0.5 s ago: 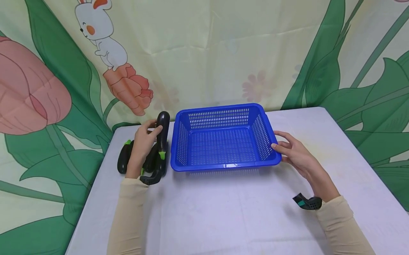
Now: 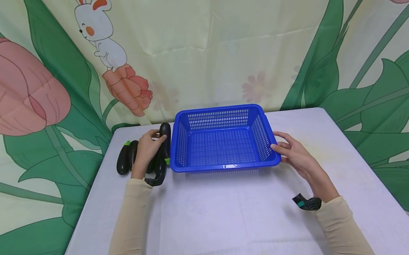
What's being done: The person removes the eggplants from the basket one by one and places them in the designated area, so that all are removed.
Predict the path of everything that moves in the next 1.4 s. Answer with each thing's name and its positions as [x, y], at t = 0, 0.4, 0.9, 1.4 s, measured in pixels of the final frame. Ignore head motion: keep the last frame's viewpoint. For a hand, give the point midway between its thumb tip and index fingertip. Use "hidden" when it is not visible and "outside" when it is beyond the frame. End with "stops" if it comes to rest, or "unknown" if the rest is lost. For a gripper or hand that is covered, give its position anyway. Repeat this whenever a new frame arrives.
left hand: [163, 133] [168, 136] [170, 139] [170, 139]

